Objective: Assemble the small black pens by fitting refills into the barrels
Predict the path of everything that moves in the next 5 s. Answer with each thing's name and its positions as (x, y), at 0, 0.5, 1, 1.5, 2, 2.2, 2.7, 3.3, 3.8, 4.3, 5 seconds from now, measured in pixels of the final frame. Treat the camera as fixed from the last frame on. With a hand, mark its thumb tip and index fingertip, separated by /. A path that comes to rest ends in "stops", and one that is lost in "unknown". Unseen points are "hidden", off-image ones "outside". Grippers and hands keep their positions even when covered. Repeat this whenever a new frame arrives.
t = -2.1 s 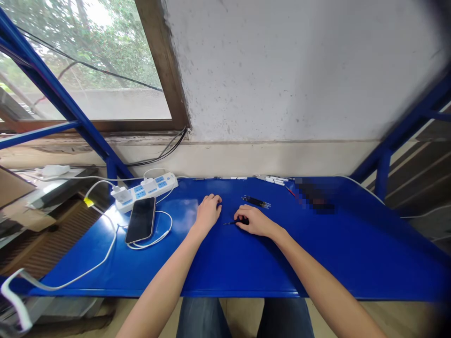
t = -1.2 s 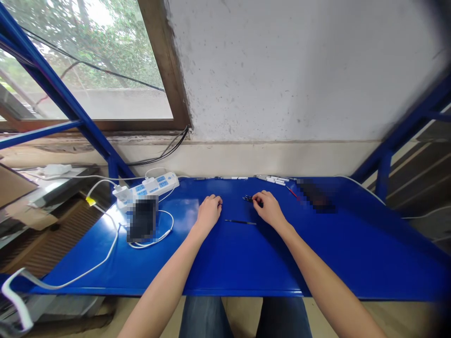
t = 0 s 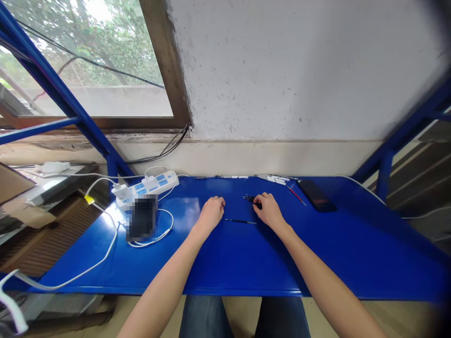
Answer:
black pen refill: hidden hidden (255, 201) (249, 198) (246, 197) (247, 198) (244, 199) (240, 206) (239, 210) (240, 213) (240, 217)
left hand: (219, 208)/(225, 207) (221, 207)/(225, 209) (231, 208)/(235, 207) (230, 200)/(233, 203) (235, 201)/(235, 200) (236, 201)/(236, 201) (237, 201)/(237, 202) (236, 206)/(237, 209) (233, 208)/(235, 211) (221, 200)/(225, 200) (217, 203)/(221, 202)
right hand: (256, 205)/(254, 204) (257, 204)/(256, 203) (257, 203)/(256, 206) (252, 198)/(252, 200) (254, 194)/(251, 195) (255, 193)/(251, 196) (252, 197)/(247, 198) (246, 206)/(243, 206) (240, 215)/(239, 210) (240, 219)/(237, 214) (242, 215)/(239, 217)

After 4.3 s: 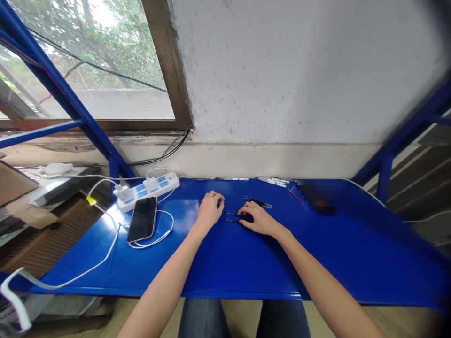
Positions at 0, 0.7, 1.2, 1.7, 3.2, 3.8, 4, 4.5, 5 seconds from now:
black pen refill: hidden hidden hidden (254, 202) (244, 198) (243, 199) (243, 199) (241, 203) (239, 208)
left hand: (222, 201)/(225, 201) (217, 205)/(221, 204) (221, 205)/(225, 207) (231, 208)/(235, 210) (236, 198)/(234, 199) (236, 199)/(234, 200) (235, 198)/(233, 200) (238, 203)/(236, 204) (234, 208)/(236, 210)
right hand: (240, 221)/(238, 216) (242, 217)/(239, 219) (257, 205)/(255, 203) (256, 206)/(256, 208) (253, 196)/(249, 197) (253, 197)/(248, 198) (254, 196)/(249, 197) (248, 202)/(244, 202) (244, 210)/(241, 208)

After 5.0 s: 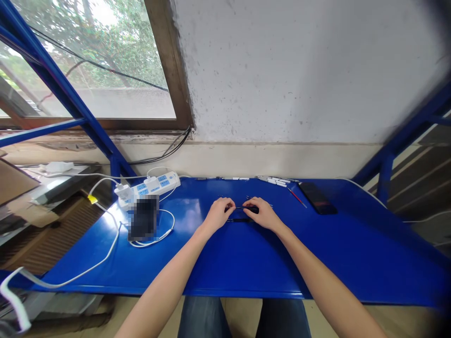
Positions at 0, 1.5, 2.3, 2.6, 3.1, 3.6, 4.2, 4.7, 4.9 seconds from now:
black pen refill: (240, 207) (243, 217) stops
black pen refill: hidden hidden (257, 203) (255, 205) (253, 201) (251, 198) (249, 195) (244, 197) (245, 196)
left hand: (235, 207)/(236, 210) (220, 203)/(223, 206) (231, 207)/(232, 209) (230, 203)/(231, 208) (231, 196)/(226, 209) (237, 201)/(232, 205) (235, 198)/(235, 201) stops
right hand: (245, 210)/(242, 207) (250, 205)/(247, 204) (258, 206)/(257, 204) (257, 206)/(257, 207) (252, 200)/(253, 204) (251, 198)/(252, 201) (254, 198)/(251, 196) stops

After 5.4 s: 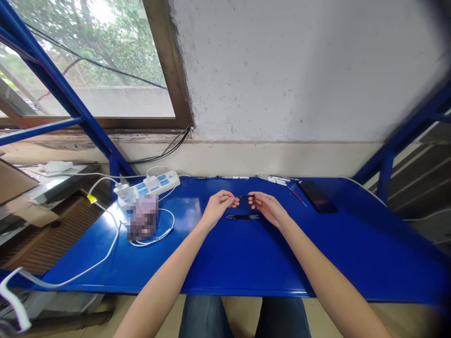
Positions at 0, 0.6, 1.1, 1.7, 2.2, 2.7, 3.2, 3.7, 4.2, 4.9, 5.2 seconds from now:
black pen refill: (245, 196) (242, 200) (241, 209) (241, 215) (241, 214) (243, 214) hidden hidden hidden hidden hidden
black pen refill: hidden hidden hidden (259, 199) (259, 199) (258, 199) (259, 199) (253, 190) stops
left hand: (237, 197)/(233, 198) (237, 200)/(236, 202) (236, 209)/(236, 211) (221, 200)/(224, 193) (220, 200)/(224, 200) (224, 200)/(229, 201) (229, 199)/(229, 200) (231, 197)/(232, 198) (232, 196)/(233, 199) (235, 199)/(236, 198) (236, 196)/(235, 197)
right hand: (255, 195)/(249, 194) (251, 199)/(244, 198) (245, 206)/(243, 204) (244, 218)/(239, 215) (241, 219)/(239, 215) (262, 200)/(260, 197) (266, 201)/(265, 202) (258, 194)/(259, 197) (261, 191)/(259, 191) stops

